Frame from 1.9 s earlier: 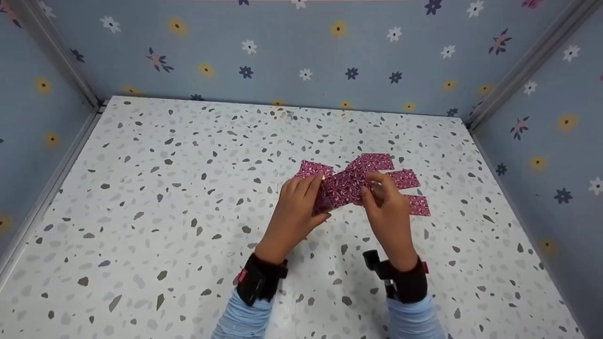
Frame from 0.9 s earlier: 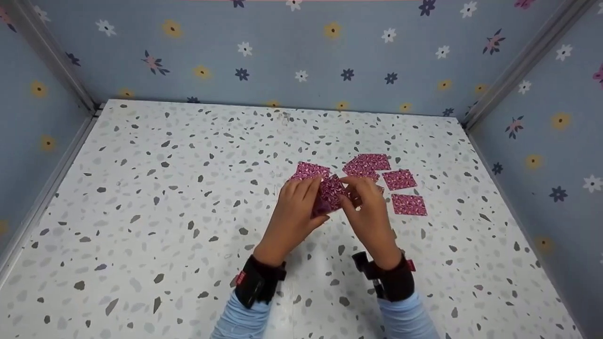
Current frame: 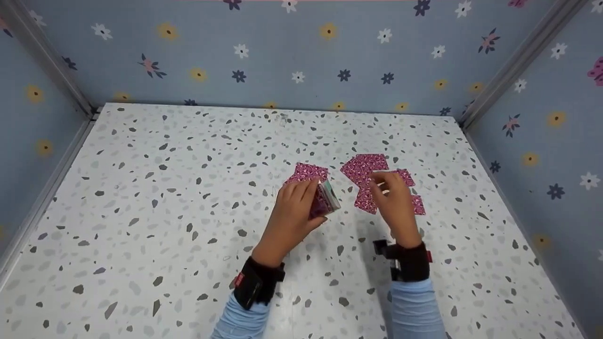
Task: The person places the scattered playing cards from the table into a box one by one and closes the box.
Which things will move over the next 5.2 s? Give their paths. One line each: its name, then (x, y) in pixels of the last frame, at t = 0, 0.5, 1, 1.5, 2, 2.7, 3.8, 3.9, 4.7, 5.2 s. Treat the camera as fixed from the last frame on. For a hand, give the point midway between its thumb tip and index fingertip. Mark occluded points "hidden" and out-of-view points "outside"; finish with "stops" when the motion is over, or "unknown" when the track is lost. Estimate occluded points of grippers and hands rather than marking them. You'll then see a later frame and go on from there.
pink patterned playing card: (416, 205) (408, 204) (403, 203) (401, 203) (397, 205) (395, 207) (402, 206) (403, 205) (381, 183) (348, 189)
right hand: (364, 176) (378, 185) (400, 197) (398, 199) (398, 203) (396, 205) (403, 206) (406, 200) (382, 173) (357, 175)

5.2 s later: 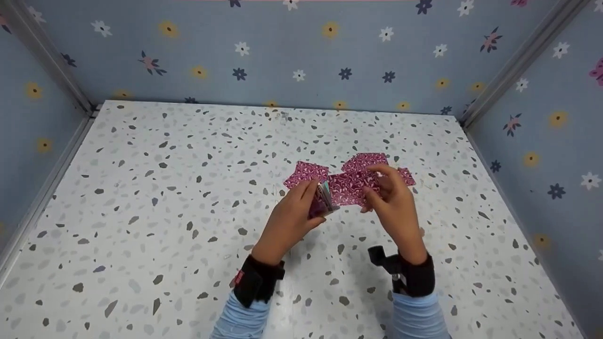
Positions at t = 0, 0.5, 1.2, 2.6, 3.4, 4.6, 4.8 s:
pink patterned playing card: (351, 188) (342, 190) (339, 196) hidden hidden hidden hidden
right hand: (359, 174) (348, 177) (339, 182) (375, 177) (367, 184) (369, 203) (371, 201)

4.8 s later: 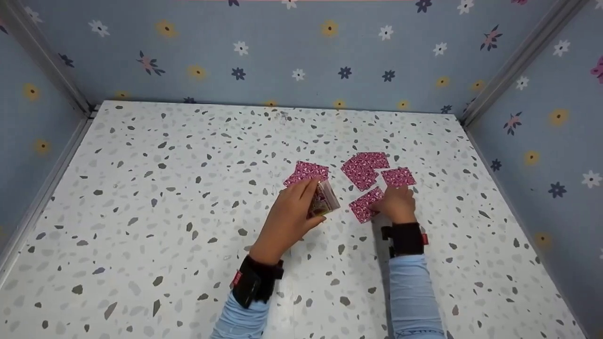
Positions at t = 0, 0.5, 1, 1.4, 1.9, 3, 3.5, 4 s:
pink patterned playing card: (367, 205) (371, 192) (369, 181) (358, 184) (347, 186) (337, 193) (329, 195) hidden
right hand: (371, 200) (371, 185) (372, 165) (364, 169) (350, 173) (333, 179) (327, 179) (338, 177)

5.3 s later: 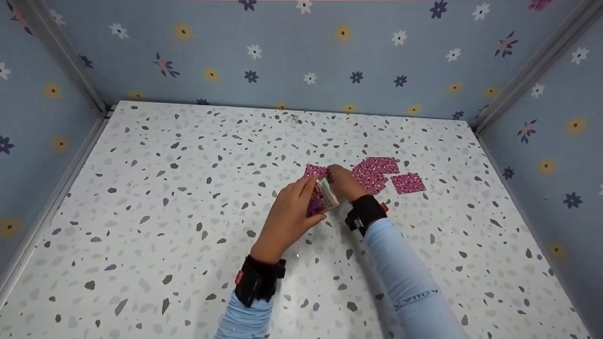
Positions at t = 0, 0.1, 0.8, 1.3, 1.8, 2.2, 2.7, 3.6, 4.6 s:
pink patterned playing card: (318, 173) (319, 173) (322, 175) (329, 178) (340, 179) (349, 173) (353, 171) (342, 193) (340, 198)
right hand: (320, 171) (321, 171) (326, 175) (329, 179) (343, 174) (350, 165) (359, 164) (343, 181) (339, 183)

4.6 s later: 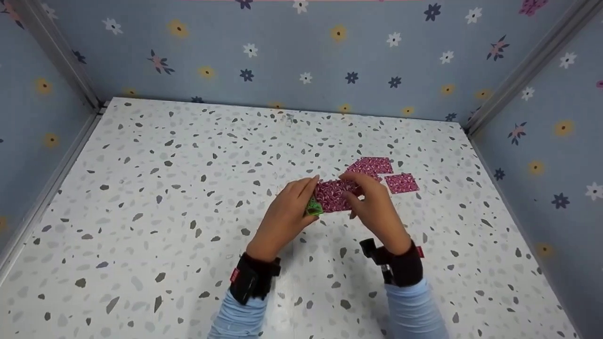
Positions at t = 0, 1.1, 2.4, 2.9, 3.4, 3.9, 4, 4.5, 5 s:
small playing card box: (314, 203) (317, 198) (313, 193) (312, 192) (313, 193) (312, 192) (312, 191) (315, 195) (315, 196)
pink patterned playing card: hidden hidden hidden hidden hidden (323, 210) (323, 207) (342, 177) (347, 173)
right hand: (334, 182) (332, 175) (303, 183) (309, 187) (314, 195) (318, 190) (320, 187) (343, 168) (351, 163)

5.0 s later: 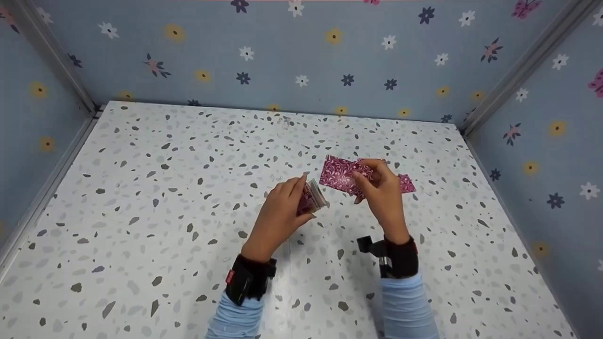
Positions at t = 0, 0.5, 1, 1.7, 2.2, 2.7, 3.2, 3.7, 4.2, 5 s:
pink patterned playing card: (343, 175) (333, 186) (334, 190) (331, 200) (330, 201) hidden hidden hidden hidden hidden
pink patterned playing card: (405, 184) (405, 184) (405, 184) (405, 184) (405, 184) (405, 184) (405, 184) (405, 184) (390, 185) (393, 187)
right hand: (347, 165) (334, 176) (333, 178) (328, 188) (323, 187) (324, 176) (336, 177) (362, 179) (386, 179) (390, 180)

